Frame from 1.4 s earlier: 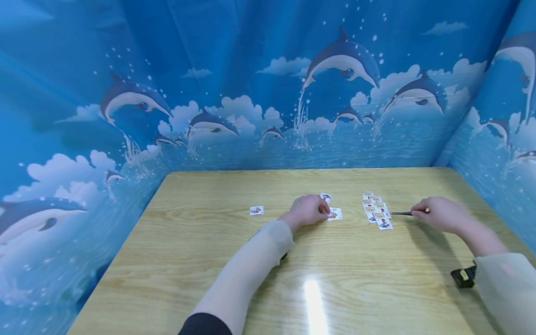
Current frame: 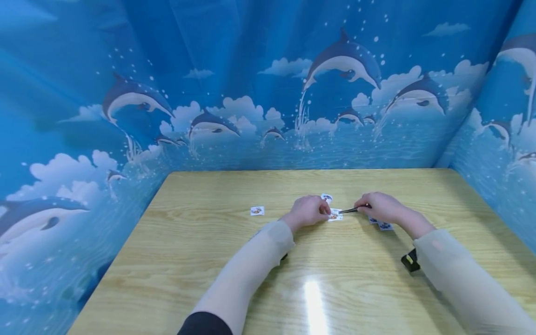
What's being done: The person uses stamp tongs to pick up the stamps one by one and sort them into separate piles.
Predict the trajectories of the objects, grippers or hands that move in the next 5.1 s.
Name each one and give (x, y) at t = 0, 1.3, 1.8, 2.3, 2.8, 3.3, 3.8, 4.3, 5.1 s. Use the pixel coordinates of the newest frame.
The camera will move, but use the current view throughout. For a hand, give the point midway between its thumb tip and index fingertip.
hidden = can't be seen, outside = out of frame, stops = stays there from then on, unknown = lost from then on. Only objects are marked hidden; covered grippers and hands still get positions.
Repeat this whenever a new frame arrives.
metal stamp tongs: (353, 210) (351, 212) (351, 211) (349, 208) (324, 207) (295, 212) (279, 212) (282, 212) (294, 212)
white stamp with reddish picture: (335, 215) (334, 215) (335, 215) (331, 211) (308, 211) (279, 214) (263, 216) stops
left hand: (329, 217) (329, 217) (329, 217) (322, 213) (294, 210) (258, 209) (233, 210) (226, 210) (245, 205)
right hand: (356, 209) (354, 210) (355, 210) (353, 207) (329, 207) (298, 212) (282, 214) (284, 215) (296, 215)

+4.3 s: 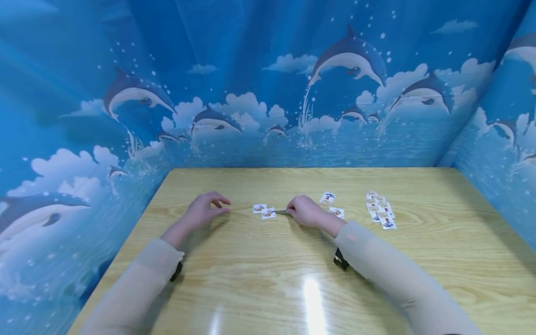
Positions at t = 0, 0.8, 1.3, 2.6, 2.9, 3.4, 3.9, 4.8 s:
metal stamp tongs: (285, 210) (297, 210) (325, 202) (357, 206) (355, 206) (353, 208) (352, 207) (355, 211)
left hand: (229, 208) (247, 203) (286, 203) (328, 220) (327, 220) (329, 218) (330, 214) (330, 214)
right hand: (286, 213) (299, 213) (328, 203) (359, 206) (356, 206) (356, 206) (354, 205) (358, 209)

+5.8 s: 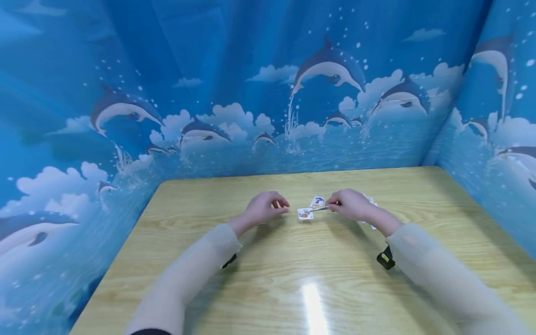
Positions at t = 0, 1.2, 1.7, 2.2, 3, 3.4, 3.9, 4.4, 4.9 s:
metal stamp tongs: (324, 207) (282, 217) (286, 217) (314, 207) (339, 196) (334, 196) (336, 198) (338, 211) (335, 209)
white stamp with reddish picture: (305, 214) (266, 224) stops
white stamp with dark blue figure: (317, 202) (317, 202) (317, 202) (317, 202) (317, 202) (317, 202) (319, 203) (320, 212) (319, 215)
left hand: (288, 209) (226, 213) (233, 209) (265, 201) (312, 212) stops
right hand: (327, 206) (284, 216) (288, 216) (316, 205) (341, 194) (336, 194) (338, 196) (340, 208) (337, 208)

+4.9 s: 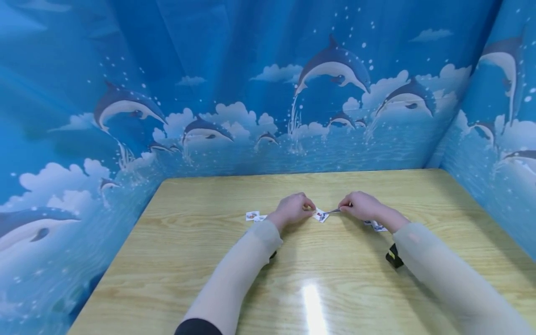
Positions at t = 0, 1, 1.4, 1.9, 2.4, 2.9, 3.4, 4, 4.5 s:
metal stamp tongs: (337, 210) (332, 215) (346, 211) (378, 209) (392, 215) (407, 221) (416, 219) (373, 219) (349, 234)
white stamp with dark blue figure: (321, 216) (315, 219) (328, 215) (358, 212) (373, 217) (388, 222) stops
left hand: (314, 212) (312, 214) (308, 208) (288, 204) (268, 211) (248, 219) (232, 220) (214, 221) (185, 219)
right hand: (339, 209) (334, 213) (348, 210) (381, 209) unknown

